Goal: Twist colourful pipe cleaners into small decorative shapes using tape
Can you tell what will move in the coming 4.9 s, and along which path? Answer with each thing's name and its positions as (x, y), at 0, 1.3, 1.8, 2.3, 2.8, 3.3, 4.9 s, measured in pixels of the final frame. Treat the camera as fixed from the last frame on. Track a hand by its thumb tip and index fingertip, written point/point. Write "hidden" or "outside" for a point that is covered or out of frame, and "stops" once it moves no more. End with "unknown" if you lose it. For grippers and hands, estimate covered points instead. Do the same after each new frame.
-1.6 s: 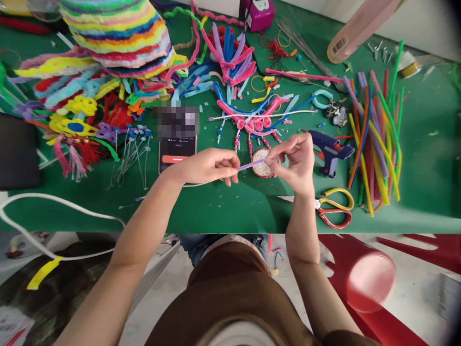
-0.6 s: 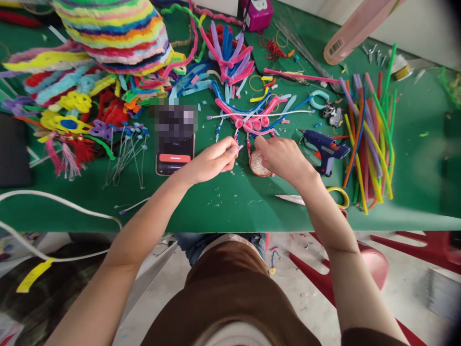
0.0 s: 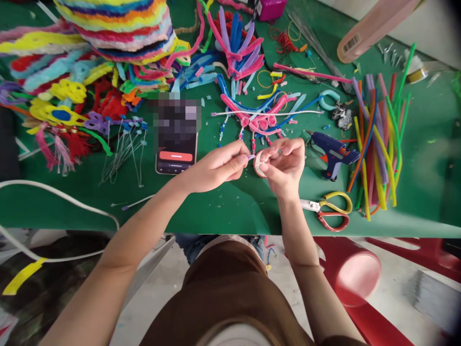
purple pipe cleaner threaded with white beads: (250, 158) (253, 167) (255, 167) (255, 168) (256, 169) (255, 168) (249, 170)
left hand: (255, 157)/(243, 167) (255, 166)/(245, 175) (255, 167)/(244, 176) (255, 166)/(245, 176) (256, 167)/(244, 176) (255, 168)/(245, 176) (244, 170)/(248, 174)
right hand: (259, 167)/(280, 153) (263, 165)/(270, 159) (268, 163)/(270, 155) (269, 163)/(269, 156) (262, 166)/(267, 157) (259, 167)/(268, 158) unknown

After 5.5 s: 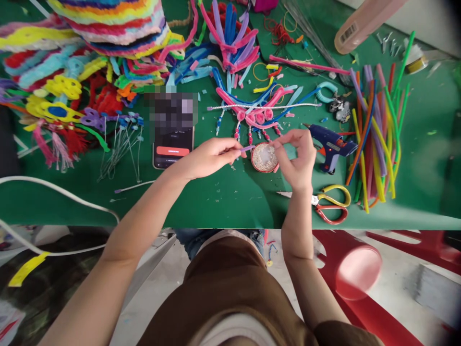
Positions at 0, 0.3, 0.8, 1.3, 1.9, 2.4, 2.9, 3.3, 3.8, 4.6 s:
purple pipe cleaner threaded with white beads: (246, 149) (238, 151) (244, 142) (249, 147) (253, 152) (255, 156) (253, 157) (252, 159) (248, 158) (248, 162)
left hand: (243, 154)/(242, 159) (244, 134)/(238, 151) (249, 141)/(242, 151) (249, 151)/(244, 159) (254, 157)/(247, 163) (253, 159)/(248, 168) (252, 159)/(243, 170) (251, 159)/(241, 168) (248, 159)/(241, 168) (245, 165)/(248, 169)
right hand: (273, 148)/(275, 141) (269, 153)/(270, 151) (267, 152)/(267, 145) (270, 154)/(265, 145) (266, 157)/(278, 144) (265, 156)/(278, 147) (262, 158)/(282, 151) (261, 158)/(287, 155) (251, 163)/(268, 159) (250, 165)/(268, 150)

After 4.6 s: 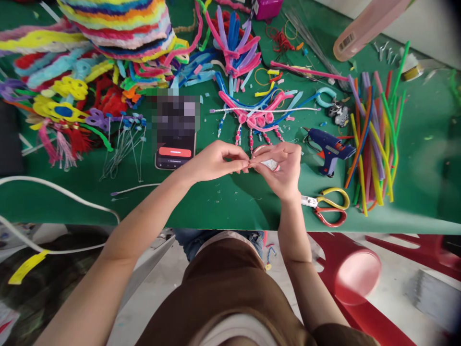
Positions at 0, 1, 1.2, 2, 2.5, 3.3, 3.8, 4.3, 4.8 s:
purple pipe cleaner threaded with white beads: (249, 163) (248, 159) (245, 152) (247, 152) (256, 165) (254, 166) (253, 167) (252, 161) (252, 167)
left hand: (246, 166)/(248, 170) (250, 156)/(247, 163) (246, 152)/(243, 159) (250, 153)/(243, 159) (255, 167)/(245, 170) (252, 166)/(242, 171) (252, 166)/(242, 171) (247, 161)/(245, 167) (251, 167)/(243, 174)
right hand: (251, 166)/(269, 152) (270, 154)/(276, 143) (271, 157)/(270, 146) (265, 151)/(272, 140) (258, 164)/(275, 157) (256, 165)/(276, 157) (253, 166)/(275, 158) (256, 162)/(282, 159) (257, 170)/(273, 157)

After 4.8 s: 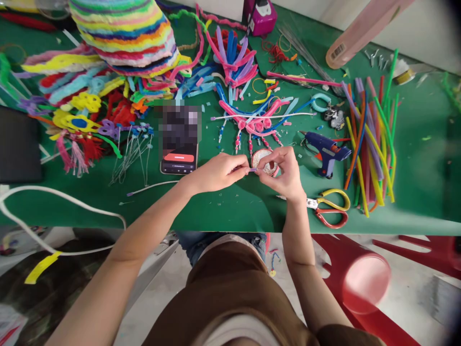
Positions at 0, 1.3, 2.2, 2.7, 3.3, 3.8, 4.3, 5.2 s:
purple pipe cleaner threaded with white beads: (251, 170) (249, 164) (248, 159) (253, 163) (252, 165) (249, 165) (251, 167) (241, 160)
left hand: (250, 170)/(242, 177) (251, 167)/(246, 174) (249, 160)/(244, 170) (253, 165)/(248, 174) (252, 166)/(246, 176) (253, 163)/(244, 175) (252, 169)/(251, 174) (249, 144)/(252, 160)
right hand: (256, 172)/(270, 160) (263, 165)/(266, 154) (267, 161)/(263, 150) (259, 160)/(275, 151) (257, 162)/(271, 151) (250, 164)/(273, 157) (253, 166)/(272, 155) (282, 159)/(273, 152)

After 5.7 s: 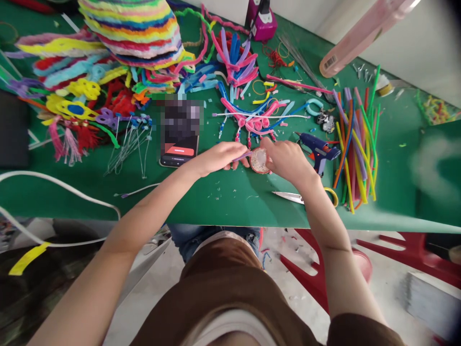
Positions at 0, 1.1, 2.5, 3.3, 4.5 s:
purple pipe cleaner threaded with white beads: (243, 155) (252, 158) (252, 158) (253, 160) (252, 168)
left hand: (252, 147)/(251, 159) (255, 159)/(247, 170) (255, 159)/(250, 169) (255, 160)/(249, 172) (253, 167)/(248, 178)
right hand: (273, 157)/(265, 148) (255, 161)/(275, 149) (254, 160)/(272, 149) (254, 161)/(270, 150) (254, 167)/(267, 154)

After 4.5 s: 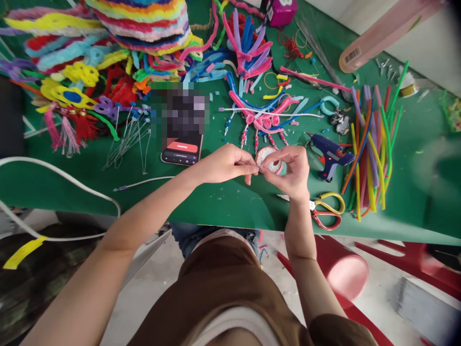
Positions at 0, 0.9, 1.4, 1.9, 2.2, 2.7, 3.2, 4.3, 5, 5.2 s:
purple pipe cleaner threaded with white beads: (259, 170) (254, 161) (254, 163) (249, 156) (252, 157) (262, 162) (262, 163) stops
left hand: (260, 170)/(254, 180) (253, 166)/(253, 169) (252, 166)/(250, 168) (260, 139)/(258, 159) (259, 136)/(260, 162) (268, 161)/(257, 171) (272, 162)/(259, 174) (267, 165)/(254, 177) (258, 169)/(256, 172) (254, 167)/(253, 171)
right hand: (261, 170)/(277, 157) (257, 161)/(260, 159) (263, 162)/(268, 156) (285, 156)/(278, 148) (281, 153)/(272, 147) (276, 159)/(294, 145) (268, 163)/(276, 147) (260, 169)/(288, 159) (259, 169)/(275, 159) (269, 164)/(288, 157)

